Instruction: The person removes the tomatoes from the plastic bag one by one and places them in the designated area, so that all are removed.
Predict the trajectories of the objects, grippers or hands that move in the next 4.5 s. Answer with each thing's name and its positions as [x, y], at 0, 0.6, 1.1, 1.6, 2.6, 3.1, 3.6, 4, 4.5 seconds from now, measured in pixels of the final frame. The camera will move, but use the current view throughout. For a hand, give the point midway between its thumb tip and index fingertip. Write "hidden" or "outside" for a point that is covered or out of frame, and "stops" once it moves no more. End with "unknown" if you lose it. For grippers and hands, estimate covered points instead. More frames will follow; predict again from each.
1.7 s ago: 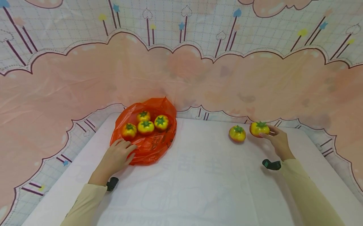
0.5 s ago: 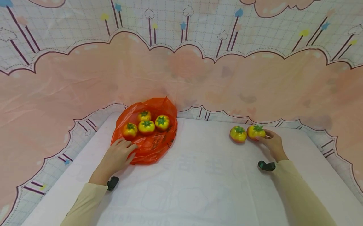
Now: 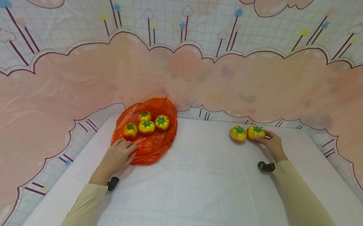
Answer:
right hand: [256, 133] [256, 134] [255, 134] [255, 133] [258, 132] [262, 129] [267, 121] [257, 117] [237, 111]

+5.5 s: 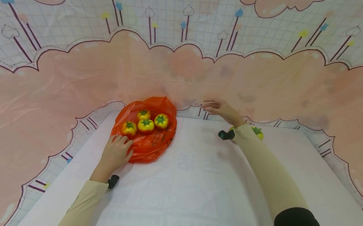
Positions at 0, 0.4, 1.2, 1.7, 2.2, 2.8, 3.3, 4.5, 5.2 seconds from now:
right hand: [201, 105] [187, 106] [167, 111] [159, 115] [156, 115] [159, 116] [160, 118] [162, 122] [163, 123]

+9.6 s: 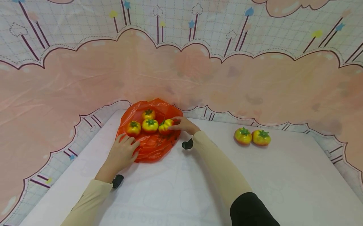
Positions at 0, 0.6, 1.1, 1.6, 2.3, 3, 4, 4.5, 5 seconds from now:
yellow-red tomato: [167, 127] [167, 127] [168, 125] [169, 125] [171, 125] [174, 124] [187, 123] [195, 123] [205, 123]
right hand: [165, 125] [166, 124] [167, 123] [167, 123] [170, 124] [174, 123] [187, 121] [196, 122] [206, 122]

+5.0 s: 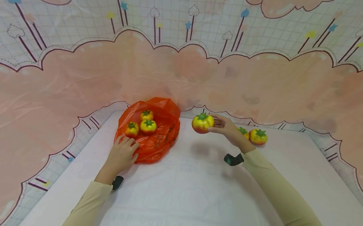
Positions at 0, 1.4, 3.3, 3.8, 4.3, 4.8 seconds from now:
yellow-red tomato: [203, 123] [250, 124] hidden hidden [281, 145] [279, 146]
right hand: [204, 122] [251, 123] unknown

